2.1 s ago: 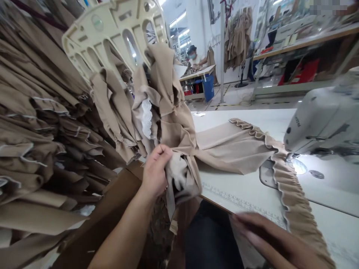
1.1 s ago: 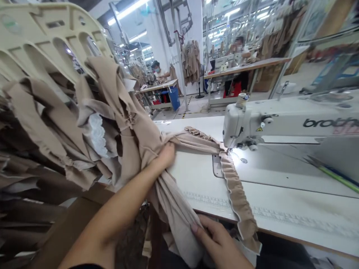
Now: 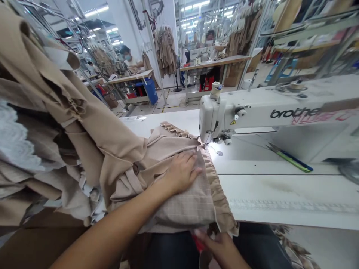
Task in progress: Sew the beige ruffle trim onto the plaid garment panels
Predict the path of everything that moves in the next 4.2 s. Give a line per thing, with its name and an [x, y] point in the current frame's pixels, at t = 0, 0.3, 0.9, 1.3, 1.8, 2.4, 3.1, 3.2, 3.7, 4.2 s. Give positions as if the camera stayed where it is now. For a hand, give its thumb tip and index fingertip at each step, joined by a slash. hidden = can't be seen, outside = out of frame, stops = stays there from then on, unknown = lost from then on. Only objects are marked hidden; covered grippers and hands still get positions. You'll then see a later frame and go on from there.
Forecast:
beige garment with plaid panels: [149, 172] [149, 172] [157, 175] [158, 175] [156, 173] [150, 171] [165, 157] [165, 153] stops
beige ruffle trim: [217, 191] [217, 191] [218, 188] [220, 196] [223, 207] [221, 190] [216, 171] [215, 171] [210, 165] [210, 166]
left hand: [196, 170]/[193, 159] [199, 174]/[195, 162] [200, 163]/[202, 156] [201, 163]/[203, 156] [201, 163]/[203, 156] [199, 173]/[200, 166] [210, 156]/[211, 157] [210, 156]/[212, 156] [208, 157]/[211, 155] [203, 159]/[210, 158]

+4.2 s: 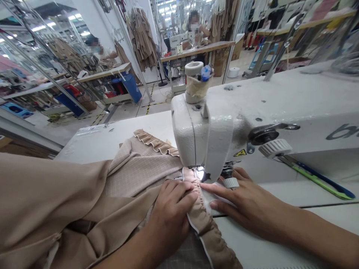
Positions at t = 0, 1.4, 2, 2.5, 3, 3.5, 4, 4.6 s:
beige garment with plaid panels: [121, 205] [122, 211] [123, 210] [121, 209] [103, 232] outside outside outside
beige ruffle trim: [202, 217] [209, 223] [212, 223] [212, 224] [214, 230] [220, 249] outside outside
left hand: [190, 200]/[201, 196] [187, 199]/[203, 192] [186, 194]/[202, 188] [189, 193]/[202, 188] [187, 203]/[193, 181] outside unknown

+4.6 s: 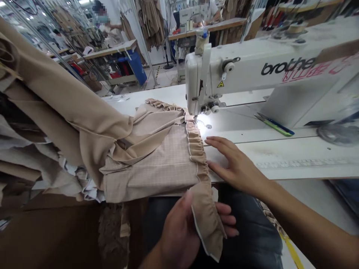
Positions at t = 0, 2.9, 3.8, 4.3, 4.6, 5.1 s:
beige garment with plaid panels: [137, 149] [145, 141] [149, 134] stops
beige ruffle trim: [199, 164] [196, 150] [197, 149] [198, 150] [197, 149] [196, 147]
right hand: [211, 163]/[205, 145] [211, 173]/[202, 162] [207, 158]/[200, 148] [205, 152]/[197, 144] [203, 147]/[195, 139] [202, 142]/[196, 138]

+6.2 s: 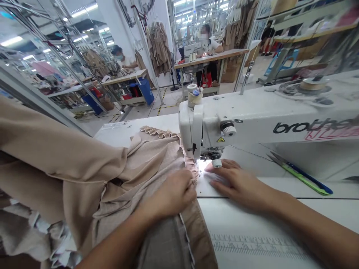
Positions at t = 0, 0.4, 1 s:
beige ruffle trim: [191, 202] [182, 194] [182, 194]
left hand: [192, 185]/[195, 185] [183, 167]/[188, 168] [185, 165]/[185, 166]
right hand: [210, 180]/[204, 173] [203, 187]/[191, 174] [198, 184]/[186, 171]

